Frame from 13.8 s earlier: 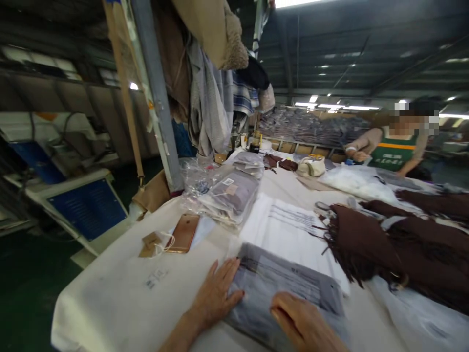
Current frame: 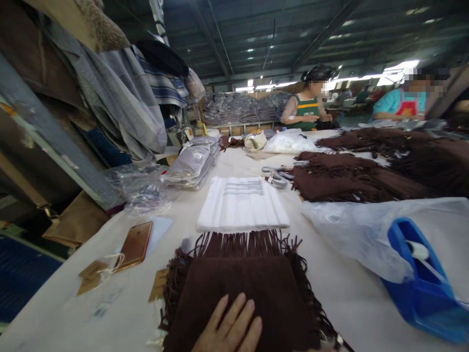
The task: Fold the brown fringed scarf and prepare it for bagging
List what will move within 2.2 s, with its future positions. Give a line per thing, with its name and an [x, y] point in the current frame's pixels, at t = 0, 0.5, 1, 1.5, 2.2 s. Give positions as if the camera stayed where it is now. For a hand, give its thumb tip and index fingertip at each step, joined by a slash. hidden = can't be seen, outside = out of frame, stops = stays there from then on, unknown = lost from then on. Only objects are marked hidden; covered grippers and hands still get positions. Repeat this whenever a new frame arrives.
brown fringed scarf: [242, 298] [244, 293] [241, 291] [249, 281] [254, 277]
left hand: [246, 337]/[258, 323] [249, 318]/[260, 298] [266, 319]/[273, 301] [257, 316]/[260, 302] [155, 268]/[171, 254]

